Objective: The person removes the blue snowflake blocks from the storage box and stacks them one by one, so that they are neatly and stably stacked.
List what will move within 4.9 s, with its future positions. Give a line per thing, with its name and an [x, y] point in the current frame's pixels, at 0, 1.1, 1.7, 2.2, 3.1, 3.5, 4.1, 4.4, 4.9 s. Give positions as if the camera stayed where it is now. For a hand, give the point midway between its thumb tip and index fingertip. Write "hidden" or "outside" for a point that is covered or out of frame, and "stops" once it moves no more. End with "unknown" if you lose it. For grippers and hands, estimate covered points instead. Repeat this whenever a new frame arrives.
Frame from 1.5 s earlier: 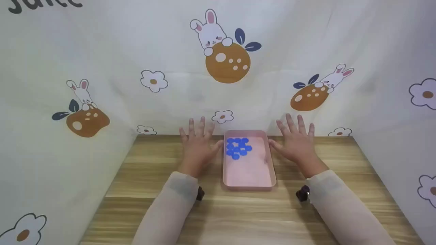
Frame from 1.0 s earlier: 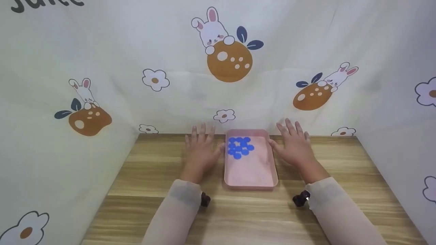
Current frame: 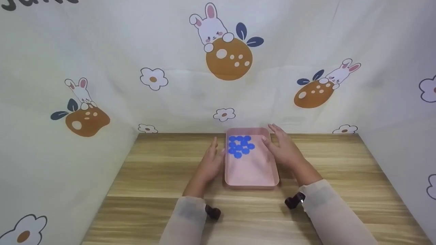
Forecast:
blue snowflake block: [251, 146] [251, 146] [251, 146] [251, 146] [250, 146] [251, 145] [250, 146] [253, 145] [266, 137]
left hand: [217, 143] [224, 157] stops
right hand: [263, 133] [252, 137] [249, 139] [248, 139] [248, 147] [248, 149] [249, 148] [251, 143] [265, 136]

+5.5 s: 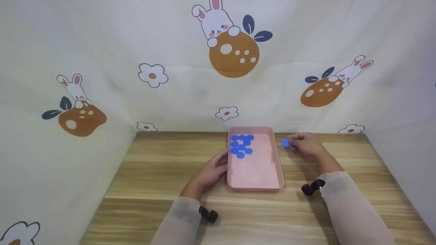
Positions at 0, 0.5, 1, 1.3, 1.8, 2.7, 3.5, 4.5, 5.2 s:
right hand: [285, 142] [289, 146] [289, 146] [290, 147] [290, 145] [260, 138] [246, 139] [246, 153] [246, 152]

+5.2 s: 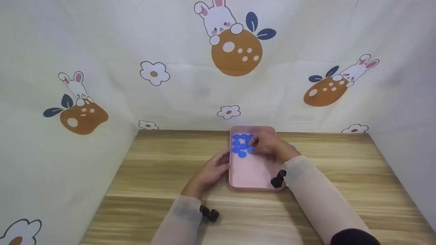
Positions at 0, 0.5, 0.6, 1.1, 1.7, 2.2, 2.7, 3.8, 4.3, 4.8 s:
blue snowflake block: [250, 149] [254, 143] [257, 141] [288, 138] [293, 145] stops
right hand: [248, 151] [253, 141] [257, 139] [287, 136] [293, 146] [292, 146] [292, 147] [293, 145] [277, 134] [262, 132]

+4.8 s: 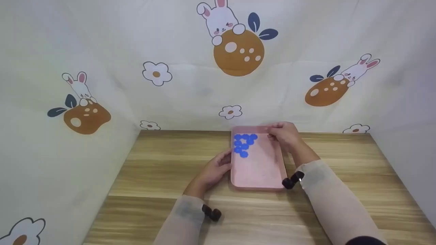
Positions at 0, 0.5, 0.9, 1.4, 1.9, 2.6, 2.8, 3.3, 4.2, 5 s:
blue snowflake block: [253, 137] [253, 137] [253, 137] [253, 137] [254, 137] [254, 135] [253, 133] [251, 129] [265, 120] [297, 135]
right hand: [264, 132] [252, 133] [251, 135] [251, 136] [253, 138] [253, 136] [252, 134] [251, 129] [266, 120] [297, 135]

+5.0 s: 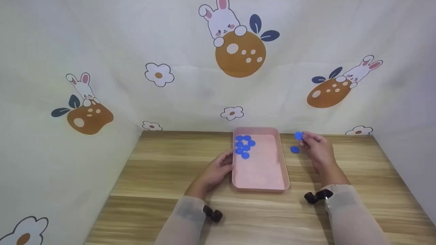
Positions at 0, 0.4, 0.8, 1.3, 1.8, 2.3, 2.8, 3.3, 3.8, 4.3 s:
blue snowflake block: [299, 136] [298, 145] [295, 147] stops
right hand: [299, 136] [299, 145] [297, 147] [296, 148] [297, 147] [288, 139] [272, 134] [260, 128] [252, 129] [249, 136]

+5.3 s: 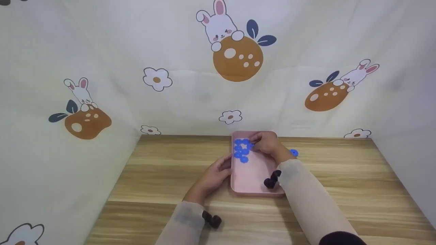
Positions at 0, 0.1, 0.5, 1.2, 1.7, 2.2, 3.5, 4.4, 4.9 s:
blue snowflake block: [250, 146] [250, 146] [249, 146] [250, 138] [260, 134] [281, 138] [294, 151] stops
right hand: [248, 147] [248, 147] [248, 146] [250, 137] [260, 133] [280, 138] [294, 149] [295, 150] [294, 146]

